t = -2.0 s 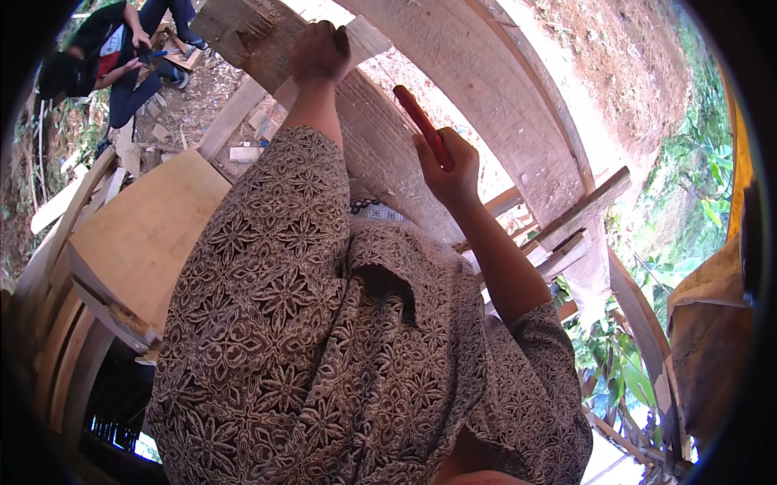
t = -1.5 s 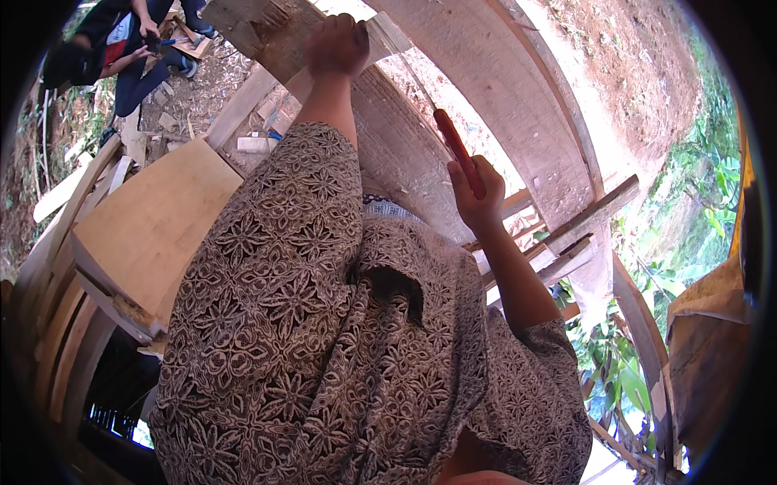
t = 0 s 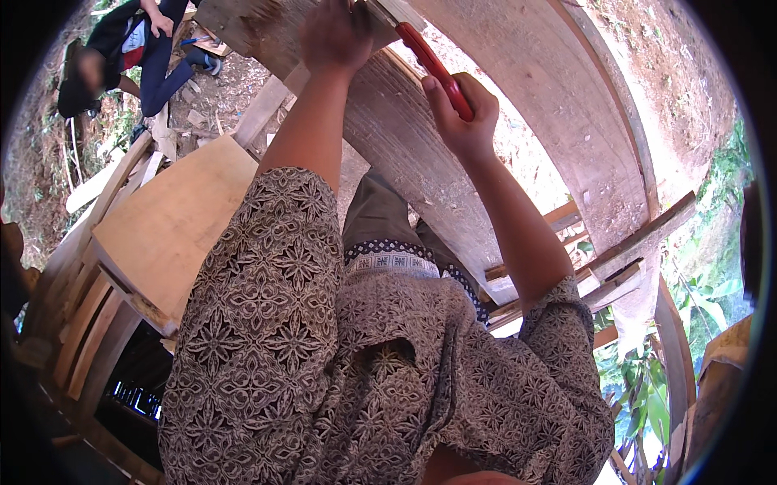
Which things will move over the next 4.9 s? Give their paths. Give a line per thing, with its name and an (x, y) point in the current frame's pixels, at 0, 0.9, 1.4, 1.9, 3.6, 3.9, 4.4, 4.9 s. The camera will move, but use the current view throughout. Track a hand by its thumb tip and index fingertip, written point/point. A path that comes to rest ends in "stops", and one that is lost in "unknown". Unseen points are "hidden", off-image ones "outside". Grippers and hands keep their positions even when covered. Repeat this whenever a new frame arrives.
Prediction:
red-handled pruning saw: (399, 27) (455, 113) (501, 133) (499, 133) (480, 106) (498, 114) (419, 61) (470, 147)
small wooden block: (362, 36) (369, 41) (358, 59) (358, 63) (352, 58) (351, 64) (345, 59) (350, 48)
left hand: outside/(351, 8) (367, 10)/(356, 16) (386, 23)/(373, 28) (393, 25)/(375, 28) (376, 15)/(362, 9) (369, 23)/(355, 17) (364, 16)/(354, 11) (358, 10)/(352, 10)
right hand: (418, 82)/(440, 99) (471, 190)/(486, 208) (517, 241)/(529, 259) (508, 239)/(521, 255) (505, 202)/(520, 242) (543, 199)/(546, 236) (448, 132)/(472, 166) (479, 202)/(489, 214)

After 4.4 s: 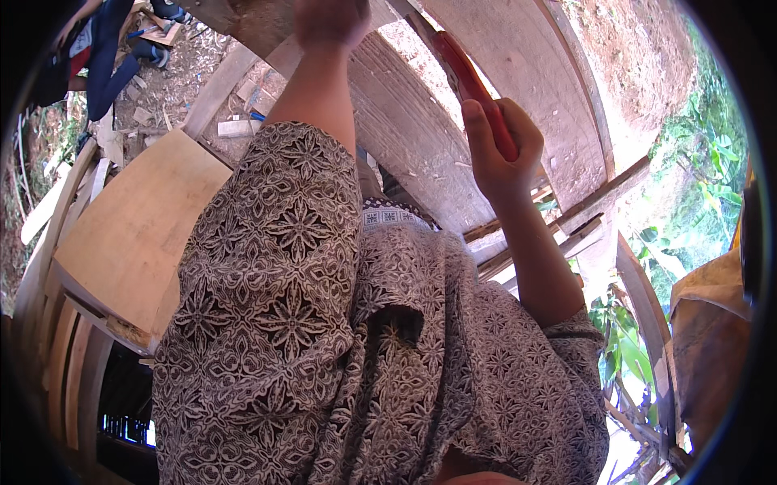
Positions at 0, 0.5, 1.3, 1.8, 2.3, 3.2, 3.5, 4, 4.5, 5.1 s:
red-handled pruning saw: (436, 39) (459, 116) (566, 193) (515, 239) (470, 243) (454, 230) (469, 234) (476, 250) (473, 242) (491, 248)
small wooden block: (328, 32) (334, 21) (350, 15) (386, 56) (381, 55) (375, 18) (384, 11) outside outside (373, 21)
left hand: outside outside (366, 0)/outside (383, 85)/(385, 49) (382, 72)/(379, 37) (372, 35)/(355, 22) (382, 22)/(361, 10) (370, 8)/outside (371, 5)/outside (388, 12)/outside
right hand: (462, 103)/(479, 134) (469, 166)/(478, 177) (561, 279)/(537, 278) (496, 295)/(476, 296) (467, 297)/(460, 286) (451, 293)/(450, 294) (464, 301)/(464, 305) (468, 317)/(470, 319) (464, 312)/(468, 315) (484, 319)/(474, 317)

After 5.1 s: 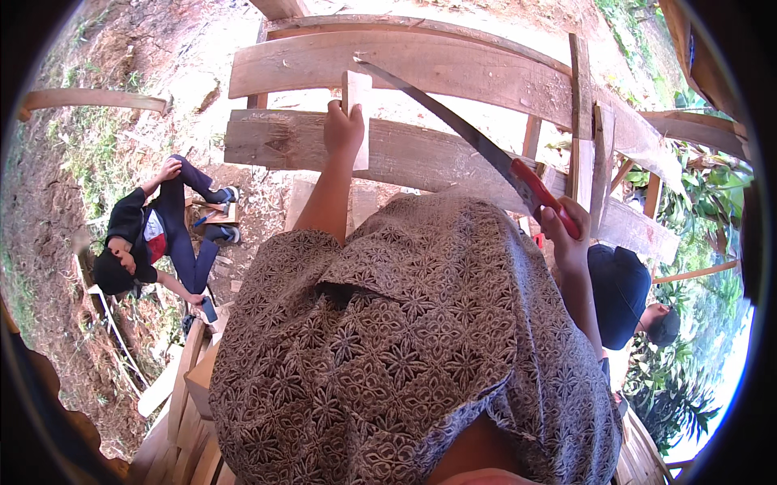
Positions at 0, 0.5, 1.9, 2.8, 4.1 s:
red-handled pruning saw: (504, 162) (538, 157) (454, 139) (364, 125) (405, 109)
small wooden block: (358, 118) (384, 116) (343, 135) (327, 138) (340, 136)
left hand: (361, 107)/(342, 104) (392, 134)/(371, 111) (349, 121)/(335, 127) (331, 125)/(319, 130) (347, 120)/(332, 125)
right hand: (544, 207)/(548, 223) (576, 203)/(568, 217) (503, 179)/(526, 182) (400, 145)/(413, 141) (451, 130)/(474, 135)

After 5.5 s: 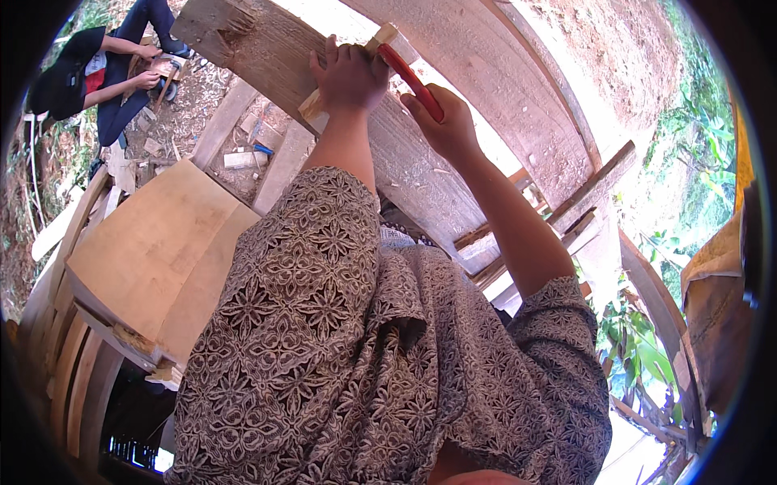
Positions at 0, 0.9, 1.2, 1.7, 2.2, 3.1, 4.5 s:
red-handled pruning saw: (384, 50) (462, 84) (371, 26) (363, 20) (396, 17) (489, 147) (374, 41)
small wooden block: (356, 73) (373, 87) (362, 98) (358, 84) (370, 86) (372, 82) (350, 70)
left hand: (381, 56)/(359, 53) (401, 64)/(381, 58) (400, 76)/(383, 67) (387, 64)/(370, 54) (391, 64)/(376, 61) (389, 57)/(375, 54) (356, 53)/(343, 54)
right hand: (401, 100)/(422, 109) (504, 129)/(527, 172) (390, 55)/(411, 71) (379, 51)/(403, 68) (433, 72)/(459, 108) (514, 217)/(527, 248) (383, 79)/(404, 96)

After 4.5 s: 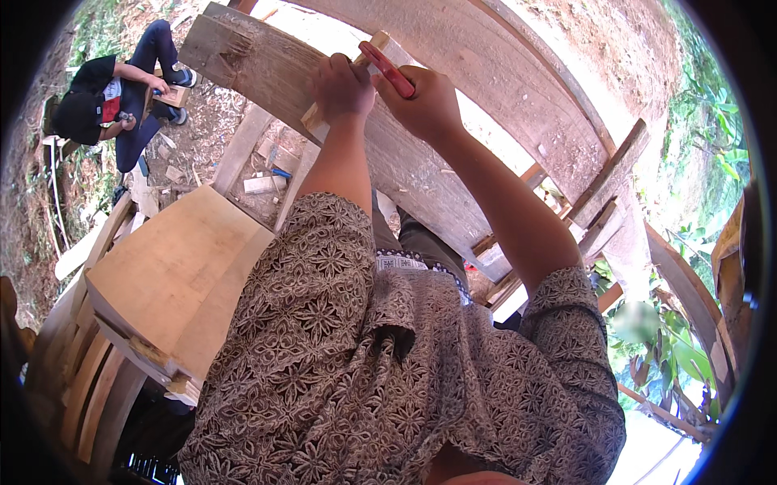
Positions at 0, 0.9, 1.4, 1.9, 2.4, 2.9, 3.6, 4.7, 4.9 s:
red-handled pruning saw: (365, 47) (379, 61) (415, 168) (484, 183) (463, 173) (394, 180) (445, 188) (534, 235) (524, 231)
small wooden block: (354, 82) (357, 88) (368, 150) (421, 122) (420, 124) (366, 139) (394, 162) (389, 77) (390, 67)
left hand: (357, 65)/(346, 68) (357, 69)/(338, 62) (333, 196)/(348, 164) (360, 127)/(394, 109) (364, 150)/(381, 124) (317, 189)/(346, 164) (343, 190)/(361, 166) (380, 93)/(364, 73) (385, 87)/(365, 65)
right hand: (379, 83)/(403, 98) (375, 93)/(395, 101) (403, 232)/(413, 238) (434, 248)/(428, 240) (420, 259)/(422, 266) (406, 315)/(425, 299) (433, 276)/(428, 267) (544, 316)/(516, 323) (543, 305)/(523, 299)

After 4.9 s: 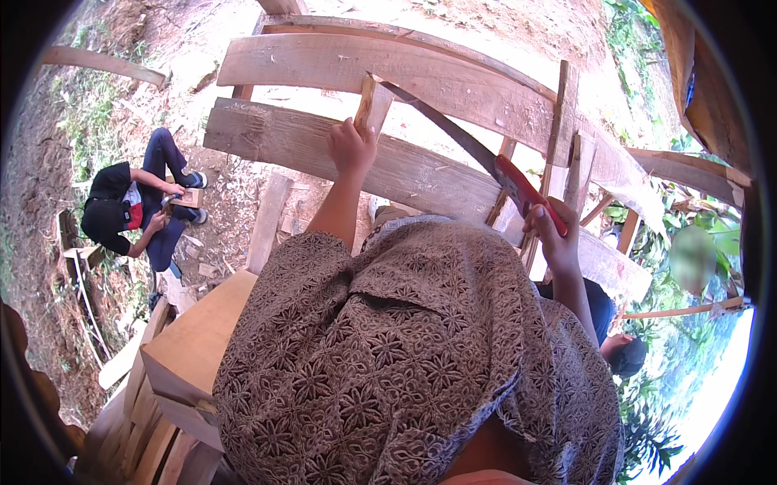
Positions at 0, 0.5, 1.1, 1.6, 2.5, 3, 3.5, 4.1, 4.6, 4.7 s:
red-handled pruning saw: (493, 162) (450, 132) (384, 106) (400, 107) (403, 110) (360, 99) (465, 138) (426, 117) (356, 98) (380, 102)
left hand: (371, 131)/(351, 121) (363, 113)/(355, 115) (364, 119)/(356, 121) stops
right hand: (535, 203)/(525, 216) (490, 165)/(508, 176) (413, 126)/(435, 132) (432, 127)/(455, 135) (435, 129)/(456, 138) (386, 113)/(401, 120) (495, 160)/(511, 166) (462, 139)/(479, 146) (385, 113)/(398, 119) (414, 119)/(430, 126)

